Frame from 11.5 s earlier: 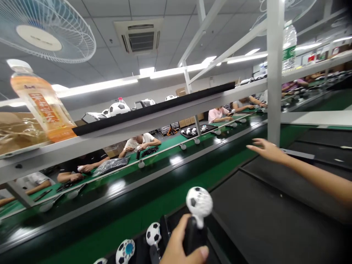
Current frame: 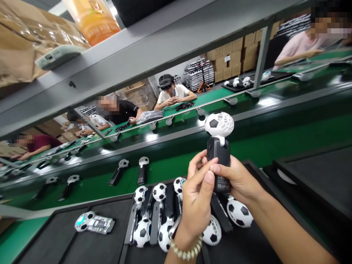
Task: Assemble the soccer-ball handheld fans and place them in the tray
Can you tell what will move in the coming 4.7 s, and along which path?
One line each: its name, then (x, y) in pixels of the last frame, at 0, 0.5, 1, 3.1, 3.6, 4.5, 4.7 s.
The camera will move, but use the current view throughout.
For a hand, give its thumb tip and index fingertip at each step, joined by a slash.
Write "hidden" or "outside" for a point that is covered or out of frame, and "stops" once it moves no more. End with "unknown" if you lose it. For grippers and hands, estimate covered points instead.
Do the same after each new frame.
soccer-ball handheld fan: (219, 150) (220, 149) (222, 158) outside outside hidden hidden
left hand: (210, 172)/(218, 157) (210, 174)/(220, 165) (236, 187)/(215, 153) unknown

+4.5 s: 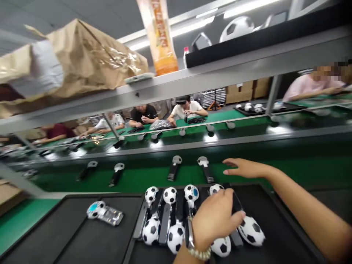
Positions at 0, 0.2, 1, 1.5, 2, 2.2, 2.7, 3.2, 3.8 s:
soccer-ball handheld fan: (175, 167) (175, 167) (190, 163) (206, 155) (216, 163) (214, 162) (214, 167) stops
soccer-ball handheld fan: (206, 169) (206, 169) (221, 168) (224, 166) (245, 151) (282, 149) (243, 165) stops
left hand: (247, 217)/(235, 193) (246, 214)/(233, 193) (191, 169)/(188, 169) (206, 154)/(208, 157) (213, 165)/(218, 162) (209, 166)/(216, 160) (201, 165)/(216, 162) stops
right hand: (227, 172)/(223, 163) (222, 175)/(217, 169) (227, 172)/(227, 170) (225, 176)/(228, 173) (250, 160)/(245, 157) (298, 166)/(268, 149) (246, 157)/(235, 157) (245, 155)/(234, 159) (244, 155)/(233, 158)

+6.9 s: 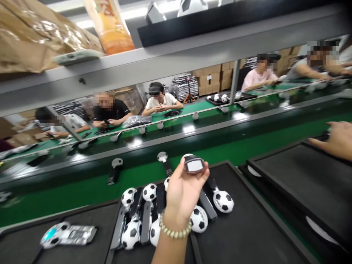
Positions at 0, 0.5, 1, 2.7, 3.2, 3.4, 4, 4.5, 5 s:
soccer-ball handheld fan: (193, 164) (196, 164) (203, 166) (214, 183) (236, 185) stops
soccer-ball handheld fan: (165, 163) (165, 163) (165, 163) hidden hidden (271, 134) (243, 135) (216, 145) (213, 146)
soccer-ball handheld fan: (114, 171) (114, 171) (114, 171) (114, 171) (114, 171) (157, 155) (181, 141) (194, 153) (193, 154)
left hand: (184, 158)/(192, 157) (187, 159)/(195, 158) (203, 166)/(209, 163) (213, 196)/(204, 174) (200, 168)/(194, 159) (171, 155)/(167, 154) (181, 140)/(186, 144) (187, 151)/(196, 146) (184, 151)/(195, 148)
right hand: (291, 134)/(307, 125) (206, 181)/(198, 158) (208, 155)/(201, 157) unknown

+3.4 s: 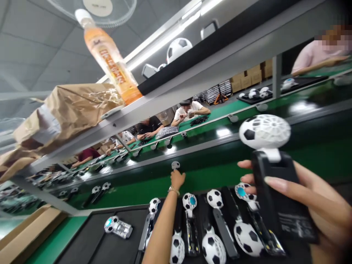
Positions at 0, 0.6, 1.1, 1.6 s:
soccer-ball handheld fan: (275, 176) (249, 166) (223, 173) (219, 174)
soccer-ball handheld fan: (176, 171) (196, 158) (199, 179) (196, 181)
left hand: (189, 172)/(186, 169) (196, 157)/(202, 161) (191, 177)/(201, 172) (188, 177)/(199, 173)
right hand: (261, 173)/(250, 163) (251, 157)/(241, 158) (227, 161)/(218, 163) (224, 161)/(218, 163)

